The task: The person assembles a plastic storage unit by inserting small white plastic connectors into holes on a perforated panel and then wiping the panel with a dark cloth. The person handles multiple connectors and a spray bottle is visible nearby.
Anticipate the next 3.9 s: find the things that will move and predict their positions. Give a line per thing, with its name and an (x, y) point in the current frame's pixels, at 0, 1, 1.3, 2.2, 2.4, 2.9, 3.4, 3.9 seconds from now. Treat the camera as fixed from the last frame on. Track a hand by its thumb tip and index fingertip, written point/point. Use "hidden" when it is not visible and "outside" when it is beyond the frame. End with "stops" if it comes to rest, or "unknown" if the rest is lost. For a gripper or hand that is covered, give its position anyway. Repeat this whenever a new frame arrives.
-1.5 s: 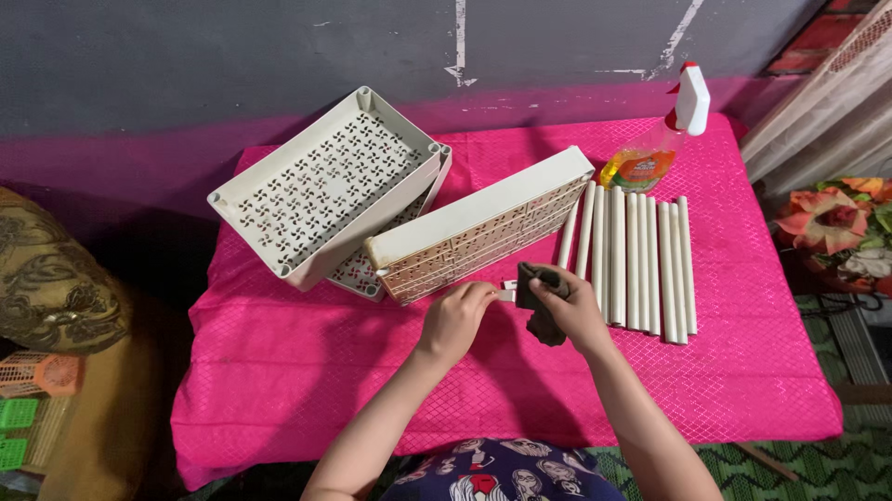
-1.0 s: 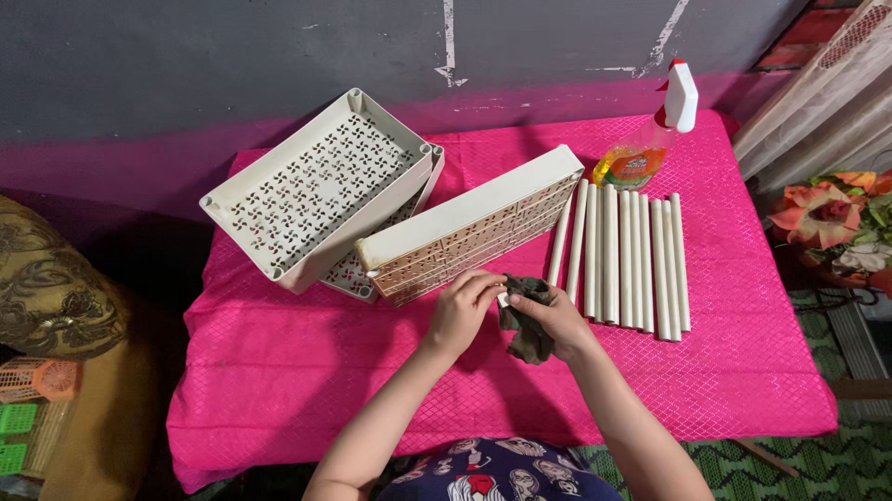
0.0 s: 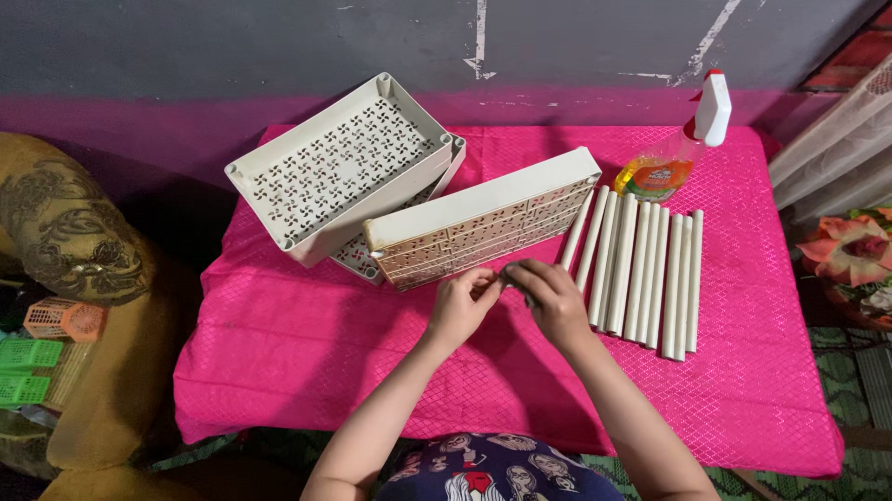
dark cloth: (519, 278) (517, 290) (511, 298) (536, 288) (517, 287) (531, 292) (529, 291) (514, 291)
left hand: (499, 283)/(497, 277) (493, 287)/(499, 286) (489, 284)/(494, 285) (488, 285)/(488, 281) (489, 284)/(487, 276) (479, 274)/(476, 268) (485, 275)/(482, 267) (496, 276)/(495, 271)
right hand: (522, 283)/(515, 267) (514, 294)/(507, 277) (513, 306)/(505, 281) (536, 284)/(534, 265) (522, 295)/(513, 273) (531, 290)/(514, 267) (525, 288)/(516, 266) (518, 296)/(504, 274)

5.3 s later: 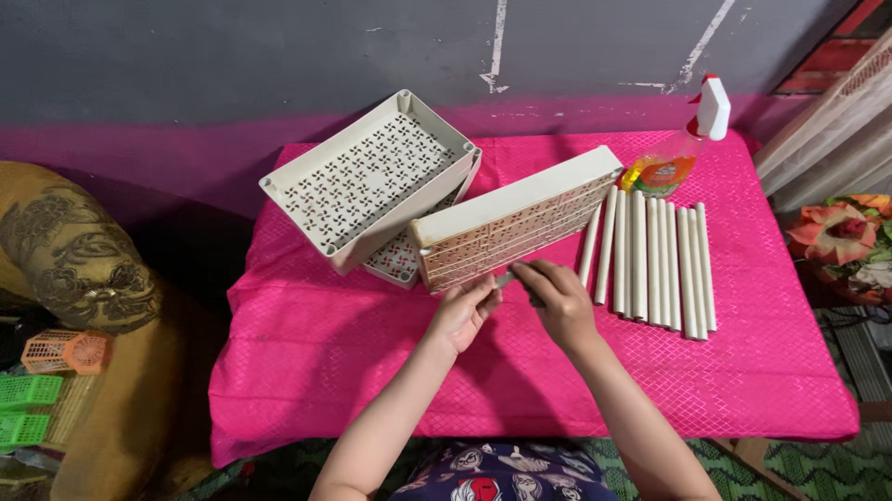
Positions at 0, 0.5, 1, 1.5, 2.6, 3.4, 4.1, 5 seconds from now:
dark cloth: (532, 289) (533, 297) (525, 299) (598, 265) (582, 256) (600, 254) (586, 231) (560, 208)
small white plastic hook clip: (503, 280) (493, 290) (519, 282) (545, 273) (548, 272) (545, 261) (503, 202) (480, 186)
left hand: (486, 281)/(492, 277) (480, 295)/(488, 290) (498, 293)/(507, 288) (537, 277)/(546, 273) (543, 264)/(551, 268) (546, 264)/(540, 238) (502, 205)/(501, 188) (485, 175)/(484, 170)
right hand: (529, 289)/(517, 265) (531, 292)/(528, 271) (527, 305)/(516, 282) (590, 261)/(582, 244) (579, 263)/(566, 240) (587, 252)/(587, 235) (567, 234)/(567, 203) (546, 206)/(545, 181)

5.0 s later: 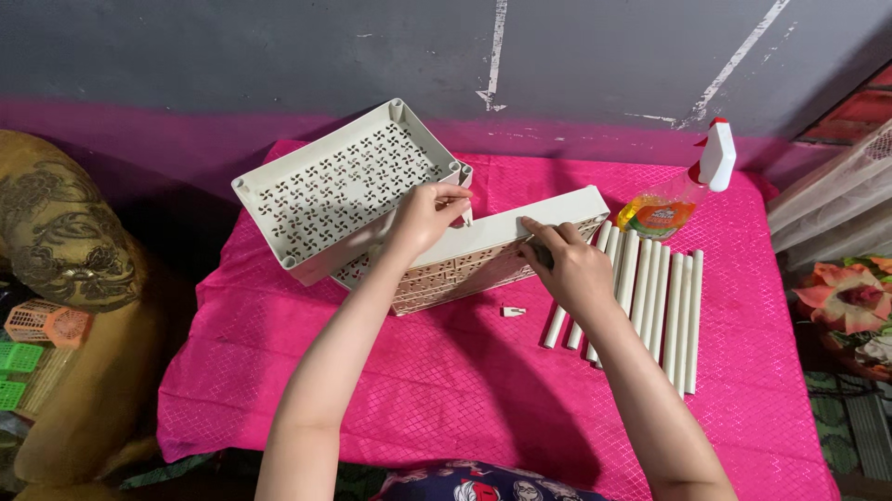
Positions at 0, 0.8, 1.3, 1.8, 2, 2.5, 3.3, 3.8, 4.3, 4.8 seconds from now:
dark cloth: (539, 252) (539, 253) (538, 254) (535, 252) (536, 252) (536, 252) (581, 299) (559, 296) (532, 308) (537, 310)
small white plastic hook clip: (466, 213) (470, 224) stops
small white plastic hook clip: (513, 310) (513, 310) (513, 310) (513, 310) (513, 310) (513, 310) (511, 309) (521, 292) (514, 292) hidden
left hand: (468, 204)/(469, 197) (470, 219)/(473, 212) (481, 257)/(473, 214) (486, 260)/(476, 210) (494, 250)/(479, 214) (488, 243)/(473, 215) (502, 313)/(497, 308) (516, 302)/(514, 289) (511, 300)/(509, 286) (522, 305)/(516, 295)
right hand: (525, 247)/(527, 220) (520, 251)/(531, 222) (518, 248)/(532, 223) (517, 248)/(531, 222) (516, 248)/(530, 221) (517, 247)/(531, 220) (565, 279)/(583, 253) (550, 294)/(555, 279) (535, 317)/(527, 293) (536, 319)/(532, 300)

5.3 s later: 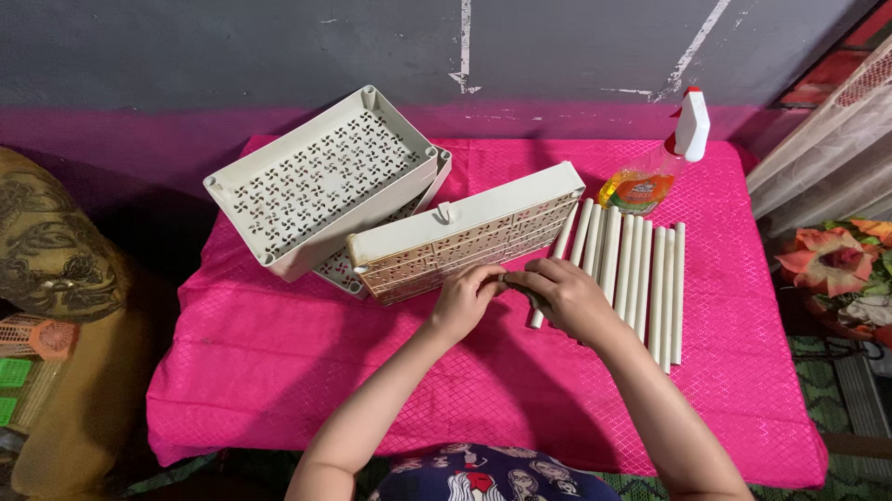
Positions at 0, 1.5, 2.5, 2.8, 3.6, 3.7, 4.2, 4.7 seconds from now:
dark cloth: (525, 289) (525, 291) (539, 318) (536, 305) (528, 291) (523, 302) (536, 296) (545, 281)
right hand: (531, 293)/(516, 276) (538, 300)/(520, 282) (526, 290)/(519, 293) (518, 292)/(524, 284) (522, 282)/(527, 272) (519, 297)/(518, 281) (527, 284)/(529, 275) (542, 273)/(532, 255)

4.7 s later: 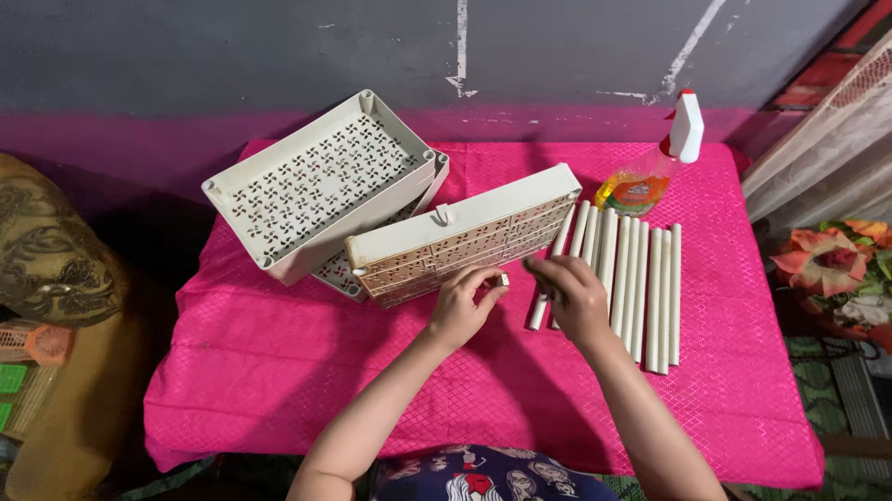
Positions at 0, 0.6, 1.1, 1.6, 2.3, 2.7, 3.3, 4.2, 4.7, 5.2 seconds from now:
dark cloth: (544, 283) (549, 282) (540, 284) (533, 289) (543, 286) (543, 293) (548, 281) (537, 218) (540, 224) (541, 225)
small white plastic hook clip: (502, 280) (507, 281) (500, 274) (504, 286) (500, 283) (504, 277) (506, 272) (473, 193) (479, 192) (472, 186)
left hand: (504, 288)/(501, 273) (507, 288)/(508, 272) (492, 271)/(502, 260) (501, 282)/(508, 263) (499, 279)/(504, 263) (494, 279)/(500, 269) (504, 294)/(504, 287) (475, 192)/(473, 185) (481, 197)/(478, 189) (474, 176)/(477, 164)
right hand: (540, 274)/(531, 257) (544, 279)/(535, 258) (541, 279)/(532, 260) (532, 288)/(519, 265) (541, 286)/(532, 262) (534, 280)/(532, 268) (533, 278)/(537, 252) (520, 214)/(521, 185) stops

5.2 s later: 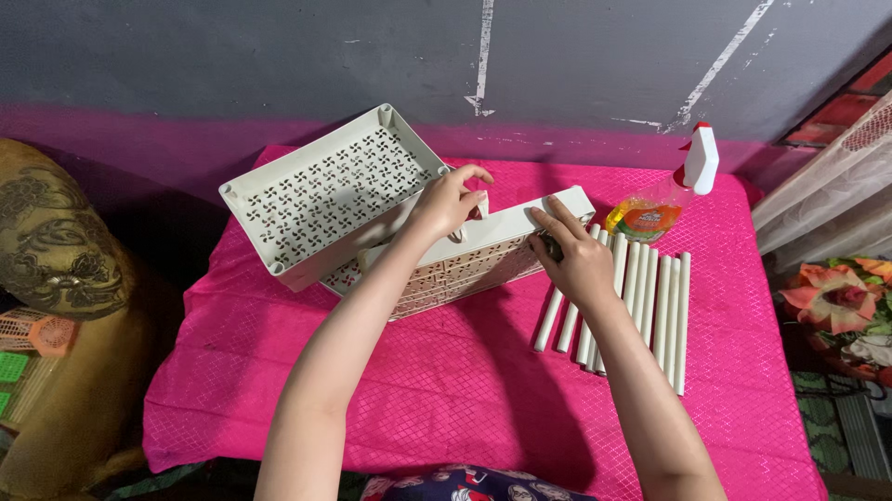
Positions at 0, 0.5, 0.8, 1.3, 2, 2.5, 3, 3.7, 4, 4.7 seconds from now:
dark cloth: (549, 246) (550, 247) (550, 246) (551, 247) (550, 247) (550, 247) (550, 246) (519, 230) (522, 228) (593, 267)
small white plastic hook clip: (482, 205) (477, 196) (473, 192) (481, 206) (496, 216) (495, 215) (501, 224) stops
left hand: (485, 195)/(489, 183) (489, 206)/(470, 206) (481, 194)/(473, 180) (487, 202)/(482, 197) (500, 206)/(492, 203) (499, 209)/(490, 208) (504, 217)/(495, 218) (472, 238)/(461, 219) (466, 240)/(459, 226) (472, 271)/(455, 213)
right hand: (532, 238)/(534, 212) (533, 239)/(535, 212) (533, 239)/(534, 212) (533, 238)/(535, 213) (534, 238)/(536, 214) (533, 239)/(536, 214) (534, 240)/(536, 214) (496, 235)/(498, 204) (501, 225)/(505, 209) (574, 234)/(604, 190)

